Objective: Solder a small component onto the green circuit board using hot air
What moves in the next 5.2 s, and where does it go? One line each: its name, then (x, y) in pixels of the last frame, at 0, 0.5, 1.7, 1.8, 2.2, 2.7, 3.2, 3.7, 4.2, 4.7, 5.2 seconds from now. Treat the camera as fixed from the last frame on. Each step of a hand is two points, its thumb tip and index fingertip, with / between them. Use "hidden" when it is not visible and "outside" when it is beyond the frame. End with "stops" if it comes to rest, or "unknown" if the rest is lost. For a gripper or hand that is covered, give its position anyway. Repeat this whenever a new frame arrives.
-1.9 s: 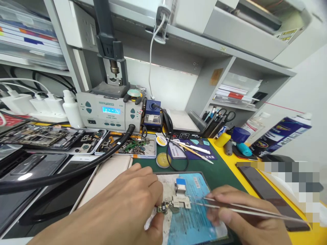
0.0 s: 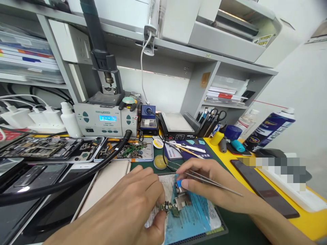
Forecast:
metal tweezers: (205, 179) (210, 172) (205, 178) (206, 178) (201, 181) (201, 188) (201, 193) (203, 192) (208, 191) (207, 182) (210, 178)
small green circuit board with blue-tipped metal clamp: (180, 199) (183, 197) (177, 196) (177, 197) (176, 198) (176, 197) (174, 194) (173, 196) (173, 197) (172, 196) (173, 198)
left hand: (152, 208)/(157, 212) (156, 204)/(162, 207) (158, 205)/(159, 212) (157, 205)/(160, 212) (157, 202)/(159, 210) (152, 185)/(155, 191) (156, 186)/(159, 192) (154, 186)/(158, 191) (154, 188)/(160, 187) (160, 178)/(159, 187) (163, 184)/(160, 194)
right hand: (182, 183)/(178, 178) (184, 179)/(186, 172) (181, 179)/(178, 172) (182, 179)/(178, 172) (181, 190)/(176, 176) (179, 184)/(181, 180) (177, 183)/(181, 184) (185, 194)/(180, 185) (185, 193)/(180, 184) (185, 190)/(180, 173) (186, 184)/(190, 178)

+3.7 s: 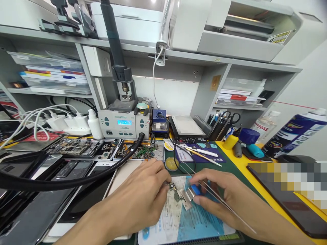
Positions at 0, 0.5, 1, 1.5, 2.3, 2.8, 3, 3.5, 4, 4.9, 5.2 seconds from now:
metal tweezers: (215, 195) (220, 194) (219, 184) (222, 180) (221, 180) (220, 180) (220, 181) (216, 180) (216, 179) stops
left hand: (167, 185)/(171, 190) (166, 187)/(172, 187) (173, 178)/(171, 186) (176, 183)/(173, 192) (178, 187)/(175, 201) (177, 186)/(176, 201) (176, 184)/(176, 198) (178, 186)/(176, 199) (178, 186)/(176, 198) (178, 183)/(177, 193) (180, 184)/(179, 193)
right hand: (196, 195)/(192, 187) (196, 194)/(191, 185) (196, 190)/(191, 174) (197, 185)/(201, 180) (196, 185)/(200, 180) (195, 184)/(198, 180) (194, 185)/(198, 181) (193, 184)/(193, 178) (193, 181)/(192, 176) (194, 179)/(192, 171) (195, 180)/(193, 172)

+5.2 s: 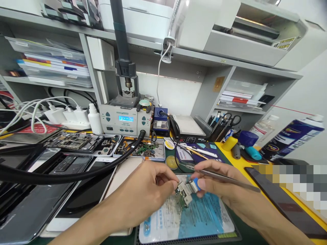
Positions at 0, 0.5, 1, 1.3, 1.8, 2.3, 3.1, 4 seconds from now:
metal tweezers: (220, 177) (219, 177) (216, 182) (219, 190) (215, 193) (240, 178) (237, 160) (249, 168)
small green circuit board with blue-tipped metal clamp: (186, 191) (186, 190) (184, 194) (183, 197) (183, 192) (183, 191) (188, 195) (180, 197)
left hand: (183, 182)/(181, 191) (183, 182)/(180, 191) (178, 177)/(175, 183) (174, 173)/(172, 178) (172, 173)/(171, 176) (167, 165)/(167, 166) (185, 183)/(183, 184) (187, 180)/(175, 178)
right hand: (198, 179)/(196, 171) (198, 178)/(197, 172) (193, 179)/(191, 177) (195, 185)/(189, 179) (196, 190)/(188, 180) (210, 173)/(207, 168) (234, 146)/(226, 156) (244, 155)/(239, 165)

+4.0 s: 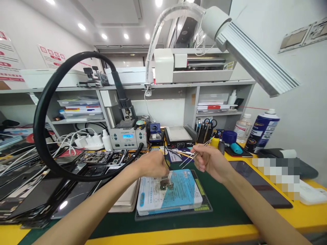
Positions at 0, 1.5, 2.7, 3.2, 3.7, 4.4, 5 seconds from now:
metal tweezers: (197, 153) (196, 153) (195, 152) (196, 152) (192, 158) (199, 168) (198, 169)
black hot air gun with hose: (123, 97) (121, 91) (108, 78) (110, 92) (133, 118) (162, 126) (175, 125)
left hand: (170, 172)/(163, 172) (124, 95)/(119, 97) (115, 74)/(109, 72) (122, 90)/(112, 78) (128, 91)/(146, 103) (151, 112)/(168, 128) (163, 114)/(175, 131)
right hand: (192, 146)/(192, 152) (190, 150)/(188, 157) (189, 149)/(188, 154) (189, 148)/(188, 152) (191, 160)/(186, 159) (191, 174)/(191, 174) (190, 173)/(190, 174)

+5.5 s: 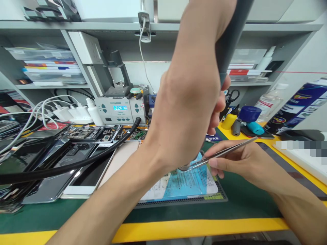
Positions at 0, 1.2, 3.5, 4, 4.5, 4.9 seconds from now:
metal tweezers: (219, 154) (217, 155) (216, 156) (213, 157) stops
black hot air gun with hose: hidden hidden (207, 80) (198, 82) stops
right hand: (206, 161)/(205, 159) (207, 161)/(205, 161) (203, 162)/(200, 161) (202, 163)/(199, 162) (201, 163)/(198, 162) (199, 164)/(197, 163)

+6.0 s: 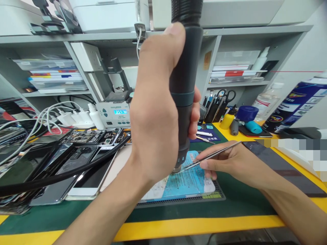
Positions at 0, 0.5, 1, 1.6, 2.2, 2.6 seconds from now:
black hot air gun with hose: (182, 97) (170, 103) (181, 100) (171, 103) (173, 102) hidden

